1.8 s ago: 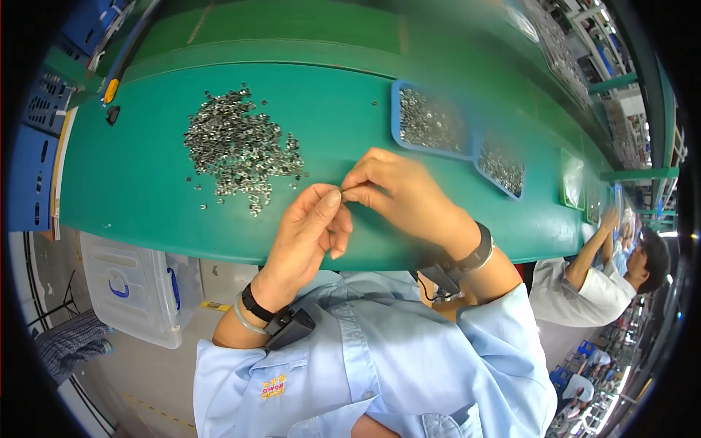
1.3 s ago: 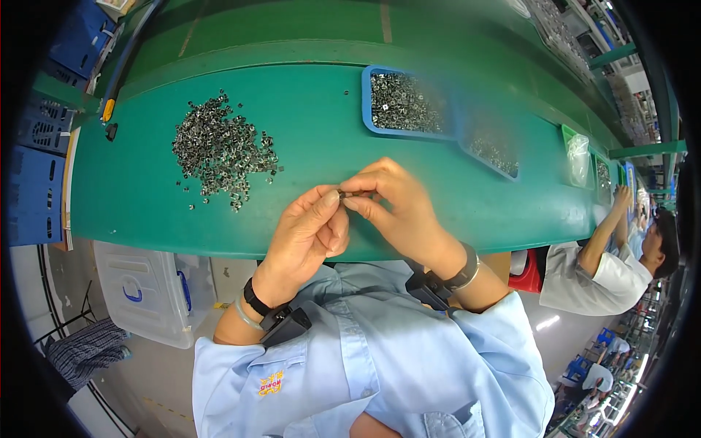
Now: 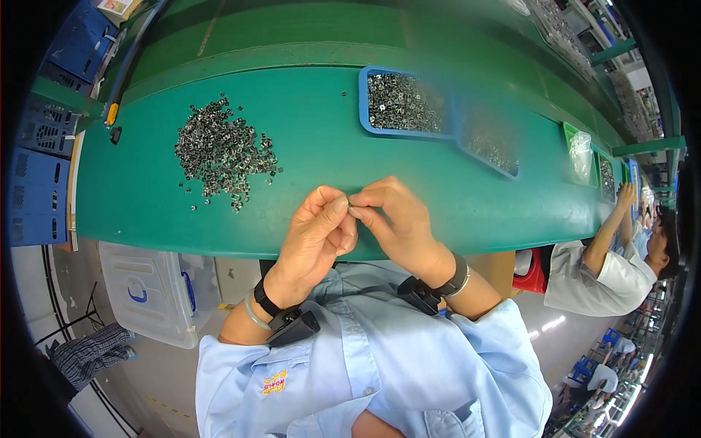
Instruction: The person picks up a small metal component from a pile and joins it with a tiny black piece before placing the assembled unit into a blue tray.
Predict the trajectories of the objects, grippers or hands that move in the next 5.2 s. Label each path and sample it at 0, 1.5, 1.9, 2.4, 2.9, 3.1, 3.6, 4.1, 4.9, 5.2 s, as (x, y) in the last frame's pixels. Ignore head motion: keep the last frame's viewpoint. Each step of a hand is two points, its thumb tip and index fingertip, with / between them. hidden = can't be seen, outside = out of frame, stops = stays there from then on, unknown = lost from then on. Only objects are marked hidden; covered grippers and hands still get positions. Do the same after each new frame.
small metal and black component: hidden hidden hidden (281, 170) (303, 199) (320, 200) (343, 201) (346, 202) (352, 203) (348, 213)
left hand: (336, 196)/(346, 203) (340, 198)/(347, 214) (333, 195)/(344, 201) (288, 211)/(298, 211) (285, 199)/(301, 198) (302, 200)/(323, 201) (322, 196)/(342, 198) (334, 198)/(341, 204) (331, 199)/(343, 206) (328, 203)/(344, 210)
right hand: (353, 213)/(357, 201) (357, 218)/(362, 210) (384, 162)/(385, 157) (303, 167)/(300, 154) (312, 203)/(306, 190) (326, 211)/(322, 196) (353, 204)/(352, 192) (355, 209)/(354, 198) (357, 210)/(358, 200) (351, 220)/(356, 210)

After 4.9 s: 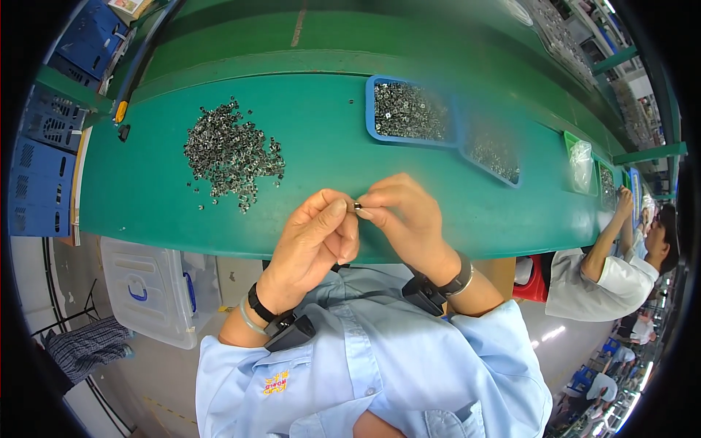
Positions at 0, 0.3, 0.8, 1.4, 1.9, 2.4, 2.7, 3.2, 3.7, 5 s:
small metal and black component: hidden hidden hidden hidden hidden hidden hidden hidden (317, 154) (341, 197)
left hand: (337, 201)/(349, 209) (335, 204)/(350, 212) (338, 203)/(348, 209) (340, 200)/(351, 214) (346, 199)/(355, 212) (348, 195)/(359, 200) (332, 199)/(345, 200) (275, 194)/(288, 173) (276, 198)/(288, 185) (332, 197)/(350, 199)
right hand: (362, 213)/(363, 202) (357, 222)/(361, 212) (355, 220)/(358, 211) (361, 218)/(365, 212) (360, 217)/(364, 207) (361, 209)/(365, 201) (408, 134)/(408, 126) (302, 142)/(289, 137) (327, 158)/(324, 151) (354, 201)/(350, 191)

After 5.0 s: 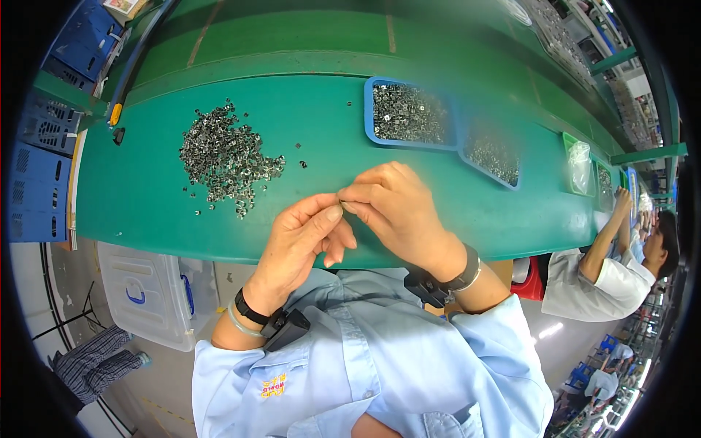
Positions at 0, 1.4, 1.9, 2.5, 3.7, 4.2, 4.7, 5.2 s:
small metal and black component: (341, 204) (345, 205) (348, 204) (355, 207) (356, 215) (358, 217) stops
left hand: (332, 204)/(349, 206) (331, 202)/(347, 205) (336, 206)/(346, 206) (344, 205)/(351, 209) (342, 209)/(351, 213) (346, 210)/(350, 217) (340, 205)/(353, 217) (349, 210)/(354, 219)
right hand: (354, 207)/(350, 198) (353, 212)/(352, 199) (355, 211)/(353, 199) (357, 215)/(359, 202) (361, 222)/(363, 211) stops

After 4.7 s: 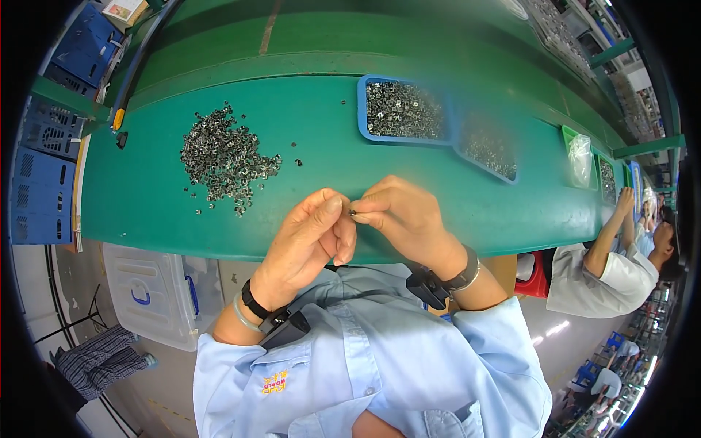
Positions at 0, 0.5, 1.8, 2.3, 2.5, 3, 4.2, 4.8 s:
small metal and black component: (299, 162) (299, 162) (299, 162) (299, 162) (299, 162) (299, 162) (308, 175) (323, 181)
left hand: (333, 200)/(346, 212) (341, 205)/(347, 213) (321, 180)/(338, 177) (344, 198)/(359, 192) (347, 199)/(362, 195) (350, 194)/(367, 202) (294, 187)/(305, 180) (313, 187)/(320, 183)
right hand: (358, 217)/(360, 208) (358, 217)/(360, 209) (340, 152)/(343, 142) (361, 204)/(359, 189) (363, 204)/(364, 190) (366, 207)/(371, 194) (321, 180)/(316, 168) (332, 190)/(332, 177)

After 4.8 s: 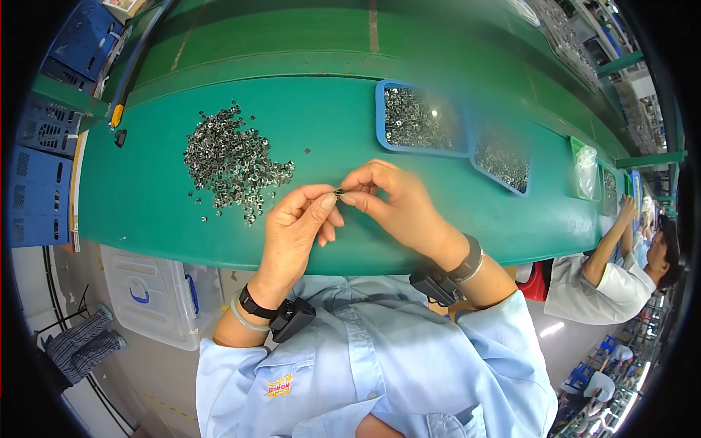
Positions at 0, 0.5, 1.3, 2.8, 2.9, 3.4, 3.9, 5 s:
small metal and black component: (340, 192) (345, 193) (350, 204) (359, 206) (360, 206) (363, 212) (360, 214) (362, 239)
left hand: (329, 198)/(336, 193) (323, 187)/(327, 182) (333, 198)/(349, 207) (350, 207)/(358, 214) (351, 207)/(361, 215) (353, 212)/(359, 215) (347, 208)/(355, 216) (346, 232)/(355, 234)
right hand: (349, 201)/(349, 188) (352, 199)/(355, 188) (357, 211)/(360, 200) (362, 215)/(365, 207) (363, 214)/(366, 206) (365, 219)/(370, 209) (361, 220)/(366, 210) (364, 244)/(369, 233)

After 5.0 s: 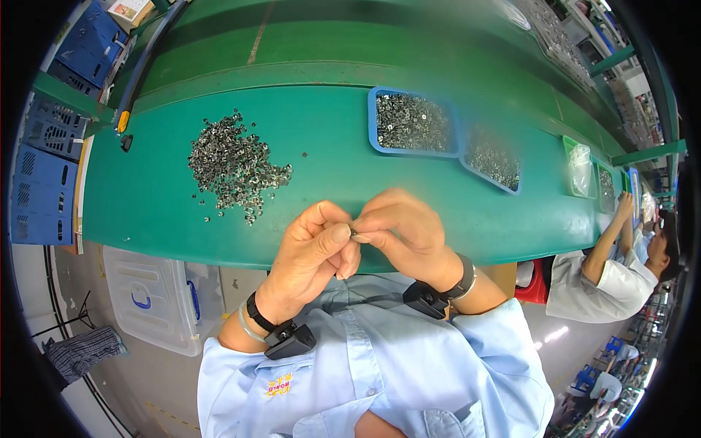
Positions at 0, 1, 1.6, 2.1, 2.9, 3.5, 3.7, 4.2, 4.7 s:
small metal and black component: (354, 231) (359, 230) (358, 233) (361, 230) (359, 222) (356, 216) stops
left hand: (338, 224)/(348, 228) (346, 226)/(354, 223) (343, 222)/(351, 228) (349, 224)/(354, 228) (346, 216)/(352, 226) (346, 215)/(353, 217) (346, 216)/(354, 218) (342, 212)/(351, 225) (344, 210)/(355, 222)
right hand: (356, 237)/(360, 226) (363, 236)/(367, 225) (362, 237)/(365, 226) (362, 235)/(365, 224) (360, 227)/(362, 217) (359, 224)/(361, 213) (358, 224)/(361, 215) (361, 226)/(362, 218) (364, 220)/(362, 214)

